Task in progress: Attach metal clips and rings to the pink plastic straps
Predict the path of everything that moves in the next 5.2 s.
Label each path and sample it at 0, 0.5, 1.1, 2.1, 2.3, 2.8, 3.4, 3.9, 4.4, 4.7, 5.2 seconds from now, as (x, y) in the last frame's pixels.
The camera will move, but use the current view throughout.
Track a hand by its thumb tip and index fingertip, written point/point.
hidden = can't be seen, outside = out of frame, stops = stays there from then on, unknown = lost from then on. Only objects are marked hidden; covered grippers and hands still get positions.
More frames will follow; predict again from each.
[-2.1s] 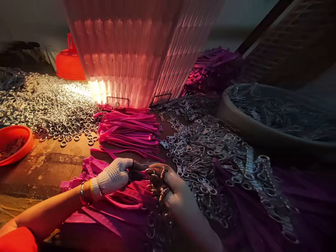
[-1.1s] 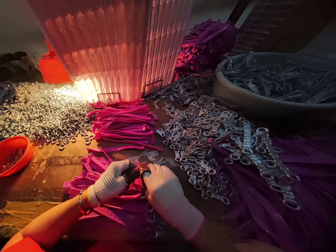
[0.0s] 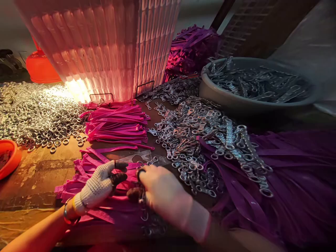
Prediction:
bunch of metal rings: hidden hidden (119, 181) hidden hidden (118, 181) hidden hidden (90, 177) (121, 176) (122, 187)
pink plastic strap: (126, 148) (126, 148) (126, 148) (133, 146) (136, 145) (104, 150) (105, 155) (108, 157) (119, 164) hidden hidden
metal clip with ring: hidden (161, 152) (130, 173) (144, 159) (143, 159) (137, 164) (135, 171) (141, 170) (147, 168) hidden hidden
metal clip with ring: hidden hidden hidden hidden hidden hidden hidden hidden hidden (177, 148) (140, 168)
right hand: (145, 180)/(144, 178) (167, 157)/(164, 156) (135, 179)/(129, 179) (150, 172)/(144, 175) (151, 170)/(141, 168) (149, 177)/(143, 176) (145, 183)/(138, 175) (137, 188)/(135, 185) (176, 152)/(173, 151) (182, 146)/(182, 145) (146, 174)/(135, 163)

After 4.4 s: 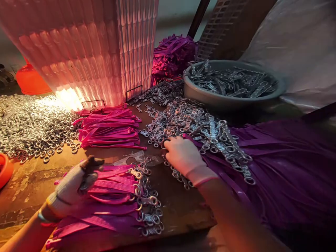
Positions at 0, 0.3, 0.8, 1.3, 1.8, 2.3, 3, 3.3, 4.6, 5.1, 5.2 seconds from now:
bunch of metal rings: (84, 184) (114, 180) (116, 191) hidden hidden hidden hidden hidden hidden hidden hidden
pink plastic strap: (123, 146) (123, 146) (123, 146) (123, 146) (123, 146) (123, 146) hidden hidden (136, 149) (136, 152) (138, 153)
metal clip with ring: hidden (168, 148) (133, 171) (132, 170) (133, 168) (135, 166) (144, 150) (159, 140) (135, 161) (143, 163) (144, 164)
left hand: (96, 160)/(103, 164) (115, 156)/(130, 165) (121, 181)/(130, 163) (127, 181)/(127, 177) (130, 173)/(128, 175) (130, 172)/(131, 172) (143, 148)/(144, 148) (144, 152)/(145, 150) (128, 172)/(130, 178) (127, 177)/(126, 184) (120, 180)/(124, 184)
right hand: (167, 152)/(164, 152) (172, 145)/(173, 145) (139, 176)/(128, 166) (142, 178)/(138, 177) (145, 179)/(140, 180) (149, 179)/(142, 177) (151, 159)/(146, 161) (165, 149)/(158, 150) (148, 179)/(139, 172) (143, 181)/(139, 178) (141, 183)/(138, 180)

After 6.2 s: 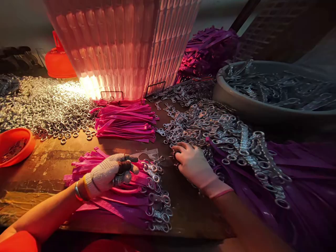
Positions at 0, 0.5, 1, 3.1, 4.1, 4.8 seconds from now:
bunch of metal rings: (121, 178) (124, 188) hidden hidden hidden hidden
pink plastic strap: hidden hidden hidden (125, 183) (136, 208) (107, 218)
metal clip with ring: (174, 152) (144, 169) (147, 165) (140, 189) (151, 176) (154, 176)
left hand: (133, 164)/(137, 160) (143, 168)/(142, 175) (144, 165)/(137, 170) (122, 155)/(124, 164) (142, 183)/(143, 189) (120, 189)/(122, 193)
right hand: (182, 161)/(173, 158) (149, 175)/(140, 166) (154, 181)/(149, 179) (136, 199)/(129, 197) (165, 189)/(151, 182) (162, 194)/(157, 192)

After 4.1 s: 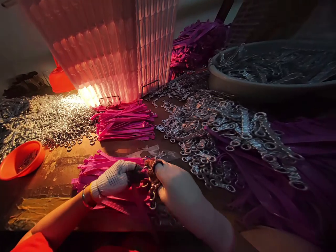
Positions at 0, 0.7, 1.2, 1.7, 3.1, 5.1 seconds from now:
bunch of metal rings: hidden hidden (119, 161) (125, 165) hidden hidden
pink plastic strap: (138, 203) (110, 213) hidden hidden hidden hidden
metal clip with ring: (149, 170) (152, 170) (151, 160) hidden hidden hidden
metal clip with ring: hidden hidden (173, 133) hidden (147, 157) (148, 162)
left hand: (141, 178)/(142, 184) (119, 185)/(122, 189) (116, 136)/(128, 147) (118, 136)/(136, 146) (142, 155)/(138, 160) (138, 173)/(138, 175)
right hand: (165, 182)/(152, 177) (163, 188)/(158, 187) (179, 135)/(176, 136) unknown

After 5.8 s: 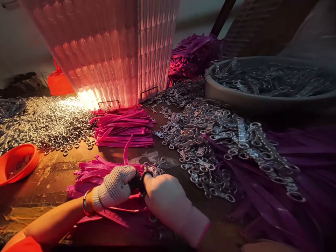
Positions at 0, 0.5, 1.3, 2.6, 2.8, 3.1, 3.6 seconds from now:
pink plastic strap: (126, 153) (124, 167) hidden hidden hidden hidden hidden
metal clip with ring: hidden hidden (152, 157) (139, 169) (149, 165) (158, 155) (161, 152)
left hand: (137, 183)/(134, 189) (110, 160)/(112, 156) (127, 167)/(126, 156) (135, 169)/(136, 161) (139, 158)/(141, 153) (139, 139)/(141, 140) (144, 138)/(144, 137)
right hand: (153, 186)/(149, 188) (171, 162)/(164, 160) (156, 160)/(144, 150) (146, 188)/(141, 186) (149, 180)/(143, 181) (166, 164)/(160, 167) (167, 161)/(161, 162)

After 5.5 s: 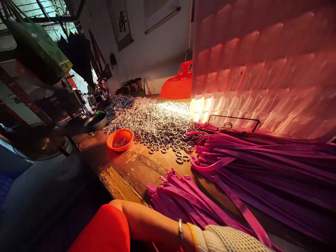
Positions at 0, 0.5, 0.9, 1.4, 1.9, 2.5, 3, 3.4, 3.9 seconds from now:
pink plastic strap: hidden hidden (237, 202) (241, 202) (240, 211) hidden hidden hidden hidden

